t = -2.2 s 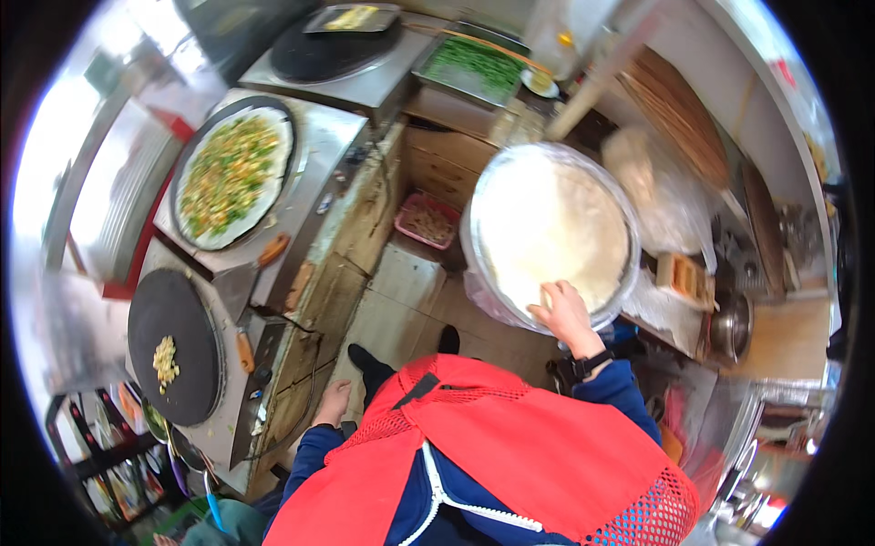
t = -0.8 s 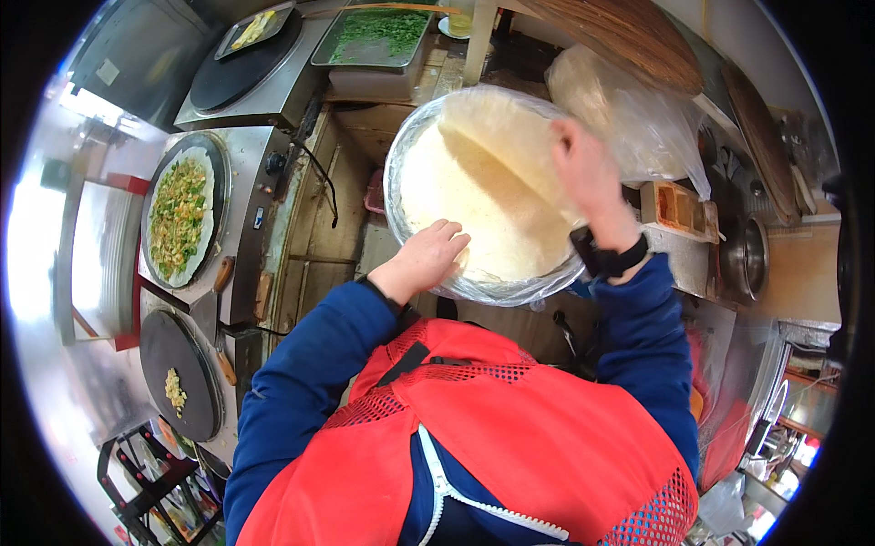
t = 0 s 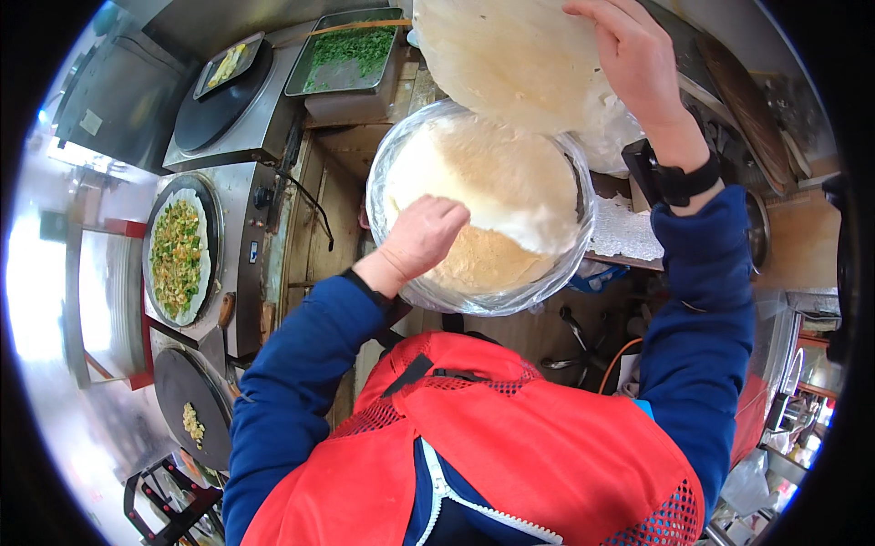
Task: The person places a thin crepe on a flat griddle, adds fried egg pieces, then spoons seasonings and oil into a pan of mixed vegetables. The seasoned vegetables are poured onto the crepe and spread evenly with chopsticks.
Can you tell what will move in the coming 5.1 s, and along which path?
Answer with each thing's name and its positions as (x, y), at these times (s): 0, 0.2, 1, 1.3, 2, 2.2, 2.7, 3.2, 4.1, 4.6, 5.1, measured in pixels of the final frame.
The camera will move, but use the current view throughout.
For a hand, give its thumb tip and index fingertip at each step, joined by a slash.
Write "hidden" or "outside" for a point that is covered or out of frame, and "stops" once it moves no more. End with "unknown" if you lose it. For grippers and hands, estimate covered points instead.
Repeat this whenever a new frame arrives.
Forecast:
thin white crepe: (509, 57) (478, 85) (486, 137) stops
thin pale yellow crepe: (481, 184) (493, 192) (242, 246) (158, 254) (185, 256) (173, 264) stops
metal spatula with light wooden handle: (227, 375) (227, 375) (227, 375) (227, 375) (230, 370) (231, 368) (233, 365) (228, 478) (208, 459) (211, 499) (220, 486)
metal spatula with dark wooden handle: (220, 330) (220, 330) (220, 330) (220, 330) (220, 330) (220, 330) (227, 332) (200, 364) (175, 414) (180, 458) (205, 473)
pile of fried egg pieces: (193, 425) (193, 425) (193, 425) (193, 425) (193, 425) (193, 425) (193, 425) (193, 425) (196, 430) (198, 474) (201, 470)
left hand: (454, 232)/(460, 227) (431, 237)/(452, 230) (179, 277)/(182, 278) (128, 312)/(131, 311) (208, 288)/(189, 278) (208, 311)/(187, 302) (264, 396)/(251, 390) (248, 490)/(249, 484) (214, 465)/(219, 461) (219, 504)/(222, 504) (226, 485)/(229, 489)
right hand: (595, 25)/(578, 13) (595, 116)/(573, 108) (317, 171)/(304, 141) (190, 175)/(181, 153) (211, 205)/(184, 176) (209, 243)/(188, 222) (249, 311)/(239, 309) (209, 344)/(205, 335) (165, 397)/(165, 397) (168, 449)/(167, 448) (194, 470)/(193, 466)

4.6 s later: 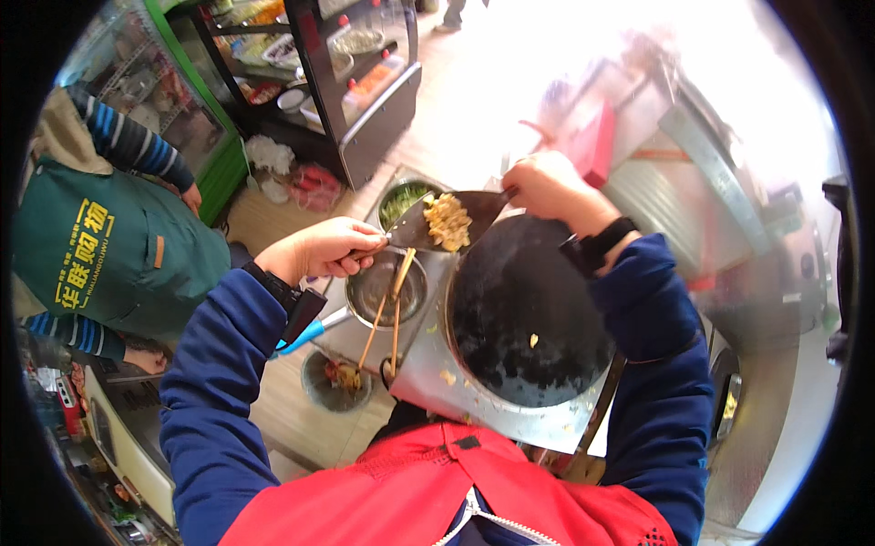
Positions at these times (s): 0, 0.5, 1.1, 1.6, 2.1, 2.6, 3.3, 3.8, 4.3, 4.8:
metal spatula with light wooden handle: (399, 235) (390, 223) (380, 196) (387, 205) (405, 195) (592, 389) (593, 400) stops
metal spatula with dark wooden handle: (489, 206) (423, 205) (520, 203) (544, 320) (470, 198) (604, 413) (615, 416) stops
pile of fried egg pieces: (446, 221) (437, 210) (428, 199) (428, 199) (428, 199) (428, 199) (428, 199) (428, 199) (425, 199) (483, 125)
purple-handled saucepan of vegetables: (409, 207) (409, 207) (409, 207) (409, 207) (409, 207) (409, 207) (409, 207) (417, 203) (416, 203) (459, 128)
pair of light wooden chopsticks: (403, 270) (403, 270) (403, 270) (403, 270) (403, 270) (403, 270) (403, 270) (403, 240) (410, 239) (468, 203)
left hand: (382, 243)/(379, 251) (388, 234)/(382, 239) (361, 209)/(359, 222) (351, 219)/(362, 223) (393, 216)/(392, 218) (523, 400)/(553, 378) (479, 436)/(494, 409) (338, 256)/(325, 220) (351, 256)/(353, 249) (405, 228)/(402, 208)
right hand: (517, 200)/(515, 193) (439, 191)/(442, 188) (553, 228)/(556, 213) (562, 351)/(566, 340) (497, 226)/(496, 213) (599, 442)/(609, 436) (574, 456)/(580, 453) (467, 435)/(458, 425) (475, 433)/(475, 425) (473, 429)/(470, 418)

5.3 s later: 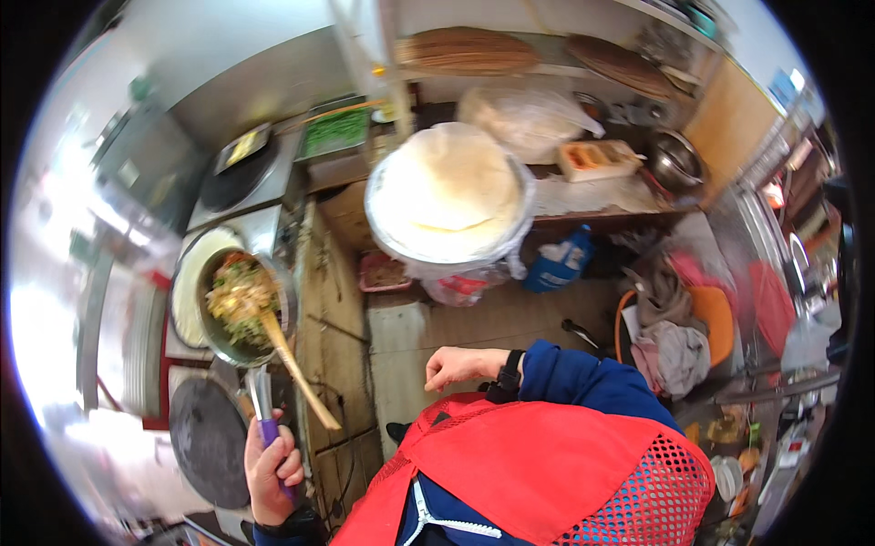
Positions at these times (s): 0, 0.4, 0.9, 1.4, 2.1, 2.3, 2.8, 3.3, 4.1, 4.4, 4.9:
pile of fried egg pieces: (243, 293) (537, 192) (589, 198) (601, 192) stops
purple-handled saucepan of vegetables: (242, 306) (520, 205) (580, 214) (590, 213) stops
pair of light wooden chopsticks: (299, 370) (533, 282) (587, 249) (609, 234) (616, 229) stops
small seasoning spoon: hidden (632, 155) (632, 155) (632, 155) (626, 167) (627, 161) (601, 158) (606, 157) (596, 162) (598, 163) (616, 152)
left hand: (280, 441)/(273, 414) (497, 293)/(498, 278) (555, 234)/(555, 233) (595, 230)/(588, 229) (607, 231)/(598, 232) stops
right hand: (427, 391)/(434, 391) (532, 318)/(526, 317) (629, 228)/(624, 229) (637, 163)/(632, 167) (635, 183)/(640, 180) (635, 176)/(636, 173) (604, 166)/(601, 163) (617, 161)/(614, 161) (602, 166)/(601, 165) (604, 165)/(603, 166) (626, 161)/(624, 158)

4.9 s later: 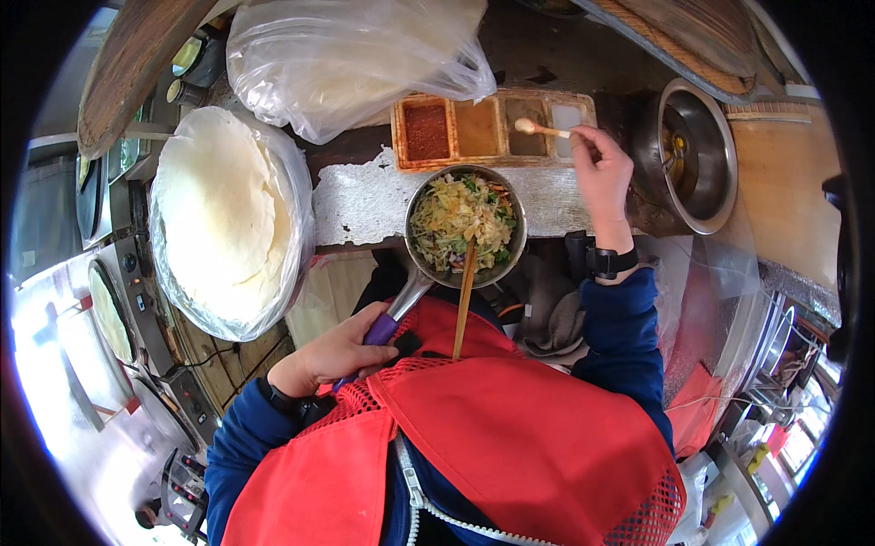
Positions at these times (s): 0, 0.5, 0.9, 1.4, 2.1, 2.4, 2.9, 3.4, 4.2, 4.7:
pile of fried egg pieces: (466, 213) (485, 216) (489, 214) (486, 212) (480, 213) (493, 213) (505, 215) stops
purple-handled saucepan of vegetables: (465, 227) (484, 227) (488, 225) (484, 224) (479, 225) (491, 225) (501, 224) stops
pair of light wooden chopsticks: (465, 298) (477, 298) (481, 296) (478, 295) (475, 296) (482, 296) stops
small seasoning spoon: (544, 130) (553, 149) (544, 147) (496, 140) (517, 151) (576, 138) (595, 151) stops
left hand: (400, 353)/(403, 322) (411, 350)/(417, 315) (415, 349)/(420, 316) (413, 350)/(416, 318) (411, 352)/(414, 322) (416, 346)/(417, 319) (421, 343)/(424, 316) stops
right hand: (571, 141)/(572, 131) (585, 157)/(580, 153) (569, 151)/(568, 144) (519, 135)/(517, 128) (555, 143)/(547, 140) (593, 149)/(595, 139) (613, 170)/(609, 166) stops

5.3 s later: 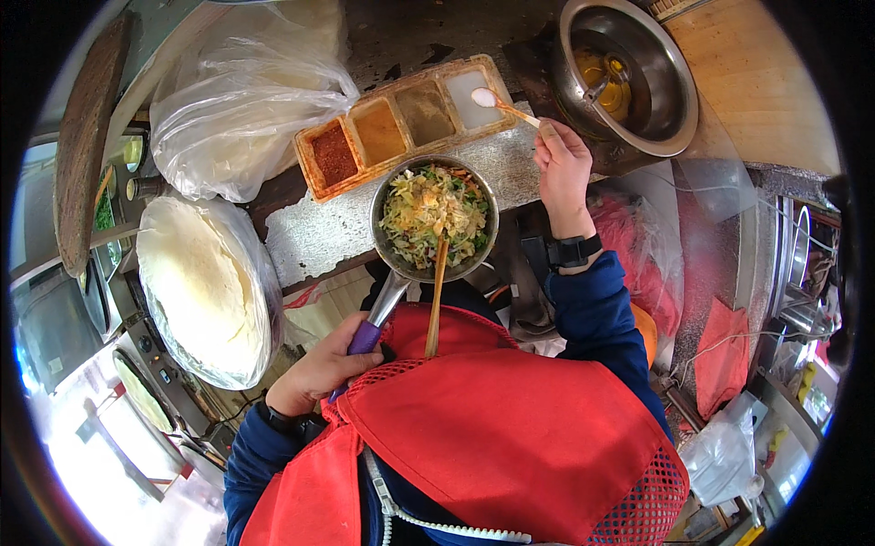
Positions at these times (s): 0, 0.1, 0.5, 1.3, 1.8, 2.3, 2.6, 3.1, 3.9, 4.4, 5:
pile of fried egg pieces: (437, 206) (438, 205) (435, 208) (431, 204) (466, 191) (564, 144) (568, 141) (564, 137) (553, 131) (546, 129) (537, 139)
purple-handled saucepan of vegetables: (435, 218) (435, 218) (434, 218) (428, 214) (466, 204) (560, 153) (562, 149) (564, 146) (551, 141) (545, 138) (534, 150)
pair of light wooden chopsticks: (437, 296) (437, 296) (440, 298) (434, 303) (451, 290) (542, 247) (546, 247) (553, 245) (543, 240) (539, 241) (526, 270)
small seasoning spoon: (507, 108) (502, 112) (491, 193) (501, 169) (462, 90) stops
metal oil ladle: (602, 82) (602, 82) (602, 82) (602, 82) (602, 67) (640, 80) (665, 99) (658, 175) (626, 109) (657, 132) (651, 121)
left hand: (384, 358)/(386, 330) (385, 357)/(386, 331) (386, 356)/(390, 331) (376, 357)/(374, 334) (386, 337)/(390, 312) (470, 279)/(471, 254) (468, 279)/(476, 249) (474, 276)/(475, 251) (468, 275)/(470, 249) (459, 270)/(465, 243) (446, 299)/(451, 270)
right hand: (545, 125)/(538, 121) (542, 129)/(534, 124) (534, 186)/(527, 181) (556, 192)/(554, 180) (559, 94)/(571, 72) (693, 103)/(680, 95) (738, 173)/(724, 152) (644, 341)/(657, 324) (658, 143)/(652, 128) (746, 238)/(732, 211) (710, 174)/(697, 159)

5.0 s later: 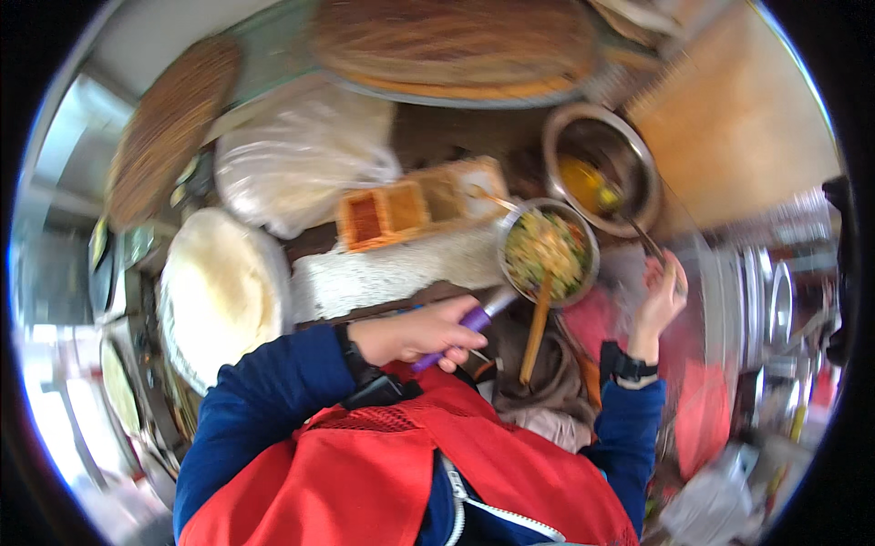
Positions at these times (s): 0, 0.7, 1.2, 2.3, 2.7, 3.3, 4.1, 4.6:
thin white crepe: (216, 287) (216, 287) (281, 338) (122, 461) (200, 494) (190, 512) stops
pile of fried egg pieces: (550, 246) (276, 378) (218, 468) (202, 525) outside (181, 515) hidden hidden
purple-handled saucepan of vegetables: (547, 253) (279, 383) (221, 471) (205, 527) outside (182, 515) (168, 511) (167, 508)
pair of light wooden chopsticks: (536, 328) (337, 438) (259, 487) (225, 528) outside (193, 515) (171, 511) (163, 505)
left hand: (484, 343)/(487, 326) (316, 462)/(323, 438) (273, 521)/(268, 506) outside/(241, 542) outside (215, 533)/(214, 528) (201, 533)/(199, 526) (199, 532)/(196, 521)
right hand: (672, 262)/(665, 251) (446, 341)/(435, 319) (311, 377)/(285, 357) (139, 481)/(138, 485) (217, 489)/(213, 490) (202, 514)/(196, 521) (170, 507)/(171, 508) (166, 504)/(165, 506)

